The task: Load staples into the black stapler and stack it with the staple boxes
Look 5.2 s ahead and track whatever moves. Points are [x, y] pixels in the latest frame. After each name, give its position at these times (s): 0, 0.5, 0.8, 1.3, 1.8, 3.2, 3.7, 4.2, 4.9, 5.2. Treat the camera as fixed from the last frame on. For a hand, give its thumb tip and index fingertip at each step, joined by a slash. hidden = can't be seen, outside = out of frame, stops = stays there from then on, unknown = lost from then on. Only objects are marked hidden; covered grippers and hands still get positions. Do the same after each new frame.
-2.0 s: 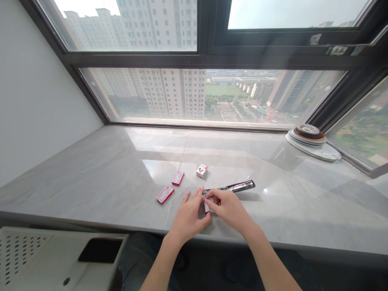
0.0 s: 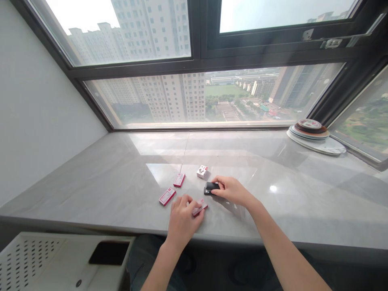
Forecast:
black stapler: [215, 188] [215, 189] [218, 191] [222, 196] [190, 190] [170, 182] stops
pink staple box: [200, 207] [179, 199] [182, 193] hidden hidden [162, 188] stops
pink staple box: [179, 179] [179, 179] [181, 177] [194, 170] [179, 178] [159, 174] stops
small white printed box: [202, 171] [202, 171] [202, 171] [201, 171] [184, 181] [165, 174] stops
left hand: [201, 209]/[201, 209] [182, 198]/[181, 196] [187, 192]/[185, 176] [201, 182]/[203, 172] [182, 193]/[184, 182] [211, 198]/[212, 190] unknown
right hand: [215, 192]/[213, 188] [215, 191]/[215, 187] [216, 190]/[215, 185] [221, 192]/[220, 188] [190, 191]/[191, 183] [221, 198]/[218, 183] [222, 198]/[219, 183] [222, 198]/[218, 184] [220, 201]/[221, 186] [220, 201]/[221, 186]

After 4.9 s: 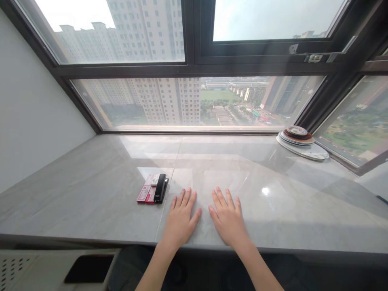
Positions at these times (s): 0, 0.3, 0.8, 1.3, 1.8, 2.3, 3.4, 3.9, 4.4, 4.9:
black stapler: [161, 188] [161, 188] [161, 188] [161, 188] [161, 188] [166, 186] [211, 188] stops
pink staple box: [151, 195] [151, 195] [151, 195] [151, 195] [151, 195] [151, 195] [151, 195] [198, 215] [218, 208] [208, 208]
left hand: [199, 210]/[199, 192] [199, 210]/[198, 193] [198, 210]/[197, 193] [198, 210]/[197, 193] [195, 210]/[197, 195] [190, 216]/[199, 213] [183, 200]/[181, 189] [194, 218]/[195, 209] [205, 213]/[207, 200] [205, 213]/[208, 199]
right hand: [211, 208]/[213, 192] [211, 209]/[213, 192] [210, 210]/[213, 192] [210, 210]/[213, 192] [206, 203]/[210, 190] [163, 185]/[165, 176] [251, 193]/[244, 185] [214, 209]/[212, 214] [227, 205]/[229, 207] [215, 205]/[215, 208]

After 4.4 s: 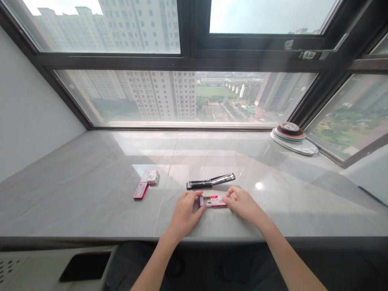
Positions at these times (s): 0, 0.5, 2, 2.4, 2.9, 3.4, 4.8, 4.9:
black stapler: [209, 183] [209, 183] [213, 192] [213, 192] [212, 193] [209, 190] [207, 197] [207, 197]
pink staple box: [215, 201] [206, 202] [207, 207] stops
pink staple box: [141, 190] [141, 190] [141, 190] [141, 190] [141, 190] [141, 190] [155, 201] [161, 206]
left hand: [203, 207]/[205, 195] [203, 207]/[205, 193] [200, 199]/[198, 193] [200, 199]/[198, 193] [200, 200]/[199, 193] [192, 199]/[199, 191] [159, 204]/[154, 190] [166, 213]/[163, 193]
right hand: [224, 198]/[226, 201] [212, 199]/[213, 202] [202, 195]/[200, 192] [204, 197]/[205, 198] [220, 187]/[219, 184] [209, 192]/[209, 193] [208, 194]/[209, 189] [208, 194]/[210, 188]

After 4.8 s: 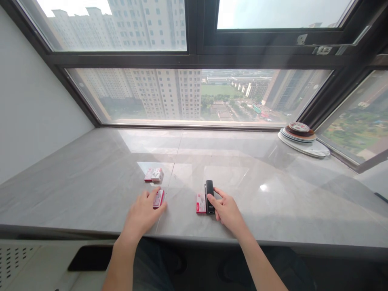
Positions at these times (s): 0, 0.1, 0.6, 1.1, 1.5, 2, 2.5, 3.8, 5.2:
black stapler: [210, 196] [210, 197] [210, 197] [210, 197] [210, 197] [210, 198] [211, 196] [242, 188] [273, 183]
pink staple box: [158, 198] [164, 203] [202, 205] [202, 204] [266, 192] stops
pink staple box: [149, 175] [149, 175] [149, 175] [149, 175] [149, 172] [162, 203] [202, 201] [235, 194] [266, 187]
small white printed box: [156, 175] [156, 175] [156, 175] [156, 175] [156, 175] [156, 175] [156, 175] [230, 179] [258, 175]
left hand: [162, 202]/[158, 187] [168, 211]/[166, 191] [205, 217]/[208, 200] [206, 220]/[206, 195] [152, 170]/[158, 163] [162, 209]/[164, 195] [207, 215]/[206, 191] [230, 177]/[225, 175] [195, 203]/[195, 186]
right hand: [211, 194]/[213, 188] [211, 194]/[213, 188] [211, 195]/[212, 189] [211, 195]/[212, 189] [211, 195]/[212, 190] [211, 194]/[212, 189] [213, 194]/[214, 188] [240, 206]/[238, 199] unknown

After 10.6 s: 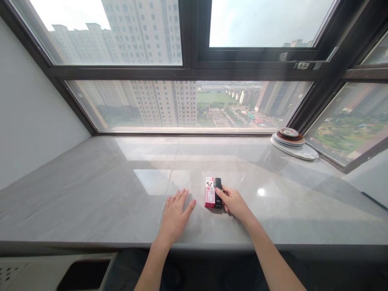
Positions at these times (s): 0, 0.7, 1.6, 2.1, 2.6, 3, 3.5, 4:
black stapler: [218, 193] [219, 199] [218, 199] [212, 198] [205, 200] [216, 200] stops
pink staple box: [210, 204] [189, 197] [192, 197] [206, 213] [206, 213] [206, 214] [209, 216] [201, 218]
pink staple box: [210, 200] [179, 186] [176, 183] stops
pink staple box: [210, 195] [179, 182] [163, 201] stops
small white printed box: [210, 182] [196, 180] stops
left hand: [193, 203]/[190, 191] [182, 185]/[176, 175] [197, 196]/[195, 186] [207, 223]/[208, 204] [201, 224]/[203, 207] [199, 222]/[199, 213] stops
right hand: [218, 190]/[215, 191] [219, 196]/[220, 192] [217, 199]/[222, 190] [216, 200]/[209, 191] [208, 187]/[206, 188] [232, 203]/[229, 212] [219, 213]/[223, 220] [202, 202]/[201, 205]

